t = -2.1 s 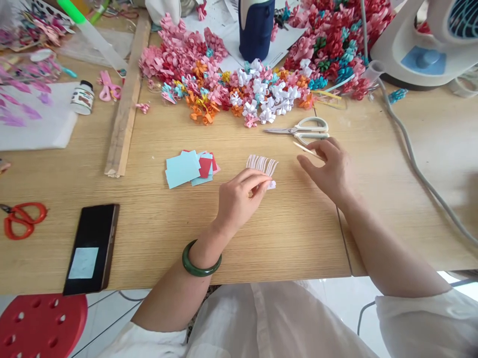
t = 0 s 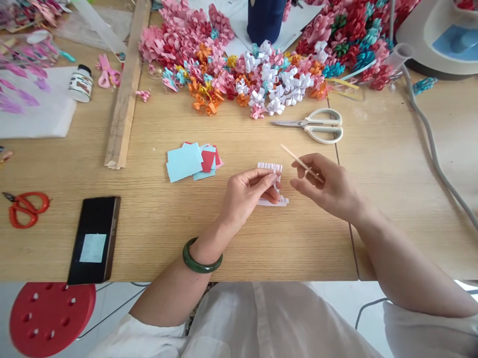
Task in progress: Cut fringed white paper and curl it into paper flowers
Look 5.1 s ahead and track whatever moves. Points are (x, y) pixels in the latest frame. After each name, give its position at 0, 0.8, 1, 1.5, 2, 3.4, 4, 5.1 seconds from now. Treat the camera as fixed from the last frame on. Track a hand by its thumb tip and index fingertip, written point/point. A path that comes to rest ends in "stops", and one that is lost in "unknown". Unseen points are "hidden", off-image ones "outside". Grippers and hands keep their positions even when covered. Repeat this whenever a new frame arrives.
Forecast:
thin wooden stick: (308, 169) (297, 182) (297, 182) (298, 181) (304, 181) (304, 184) stops
left hand: (280, 173)/(281, 176) (283, 180)/(284, 184) (283, 180)/(284, 187) (284, 179)/(283, 187) (284, 180)/(282, 188) (284, 179)/(284, 187) (286, 178)/(283, 186) (280, 179)/(281, 192)
right hand: (293, 175)/(296, 168) (285, 181)/(279, 171) (284, 182)/(278, 171) (289, 178)/(280, 178) (290, 180)/(280, 181) (287, 182)/(283, 185) stops

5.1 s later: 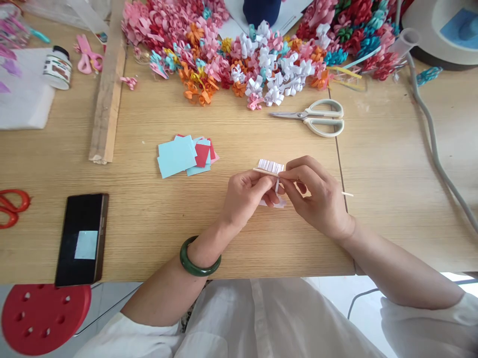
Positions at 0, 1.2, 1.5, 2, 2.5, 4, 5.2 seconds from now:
fringed white paper: (273, 180) (271, 180) (270, 180) (271, 176) (272, 177) (271, 167) (271, 168)
left hand: (279, 174)/(280, 187) (281, 170)/(281, 181) (280, 168)/(280, 180) (279, 171)/(284, 169) (282, 173)/(285, 171) (284, 172)/(283, 180) (282, 171)/(282, 180)

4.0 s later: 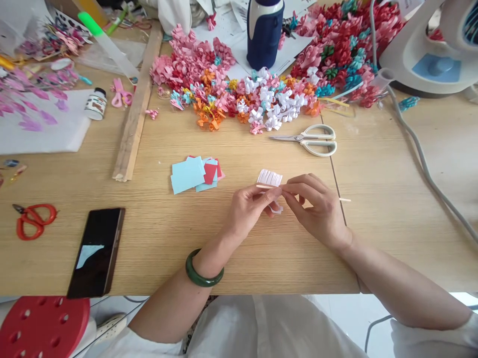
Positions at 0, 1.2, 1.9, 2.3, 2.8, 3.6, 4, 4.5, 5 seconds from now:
left hand: (281, 189)/(282, 197) (280, 188)/(280, 196) (278, 187)/(280, 186) (275, 186)/(280, 186) (275, 185)/(278, 192) (275, 184)/(275, 183) (275, 185)/(272, 177) (270, 188)/(267, 169) (272, 185)/(277, 186)

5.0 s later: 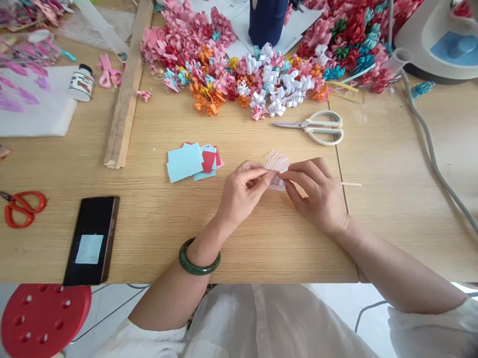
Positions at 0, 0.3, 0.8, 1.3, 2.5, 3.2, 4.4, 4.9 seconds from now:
fringed white paper: (276, 169) (275, 171) (266, 168) (268, 170) (260, 167) (259, 161) (270, 165) (274, 180)
thin wooden stick: (311, 180) (310, 181) (307, 178) (307, 178) (323, 153) (297, 163) (294, 192) (304, 204)
left hand: (275, 174)/(280, 174) (279, 178)/(279, 181) (275, 184)/(274, 184) (277, 184)/(274, 185) (269, 175)/(267, 181) (267, 164)/(265, 167) (284, 179)/(287, 169) (280, 176)/(281, 181)
right hand: (287, 180)/(279, 179) (284, 182)/(277, 182) (280, 182)/(279, 183) (280, 184)/(279, 182) (316, 150)/(316, 157) (284, 175)/(285, 168) (287, 176)/(273, 165) (293, 175)/(283, 157)

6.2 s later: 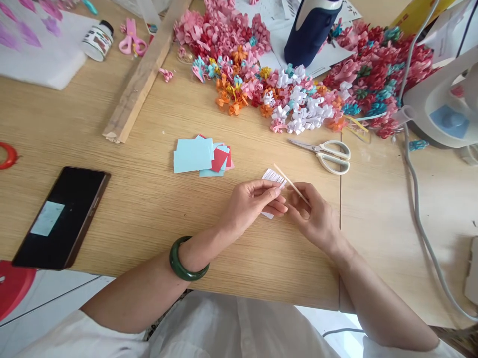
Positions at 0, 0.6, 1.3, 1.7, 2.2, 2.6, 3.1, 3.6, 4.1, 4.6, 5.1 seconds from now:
thin wooden stick: (297, 190) (297, 193) (298, 194) (297, 198) (302, 201) (307, 204) (300, 201) (307, 203) (307, 206) (302, 206) (304, 209)
left hand: (286, 187)/(284, 189) (284, 189)/(284, 191) (286, 191)/(286, 192) (286, 188)/(286, 196) (289, 192)/(292, 197) (290, 192)/(293, 198) (288, 188)/(290, 196) (288, 189)/(292, 196) (289, 192)/(287, 200) (290, 197)/(286, 204) (291, 200)/(288, 205)
right hand: (285, 203)/(289, 193) (295, 194)/(288, 193) (295, 196)/(286, 186) (293, 198)/(286, 187) stops

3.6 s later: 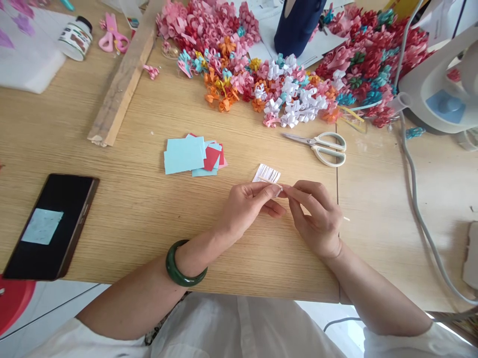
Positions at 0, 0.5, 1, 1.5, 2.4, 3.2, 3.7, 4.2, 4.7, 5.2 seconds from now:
left hand: (283, 184)/(287, 191) (284, 188)/(283, 195) (285, 192)/(282, 200) (286, 195)/(284, 201) (285, 198)/(281, 202) (285, 189)/(285, 197) (284, 186)/(287, 191) (285, 188)/(288, 191) (285, 188)/(286, 191) (286, 191)/(287, 194)

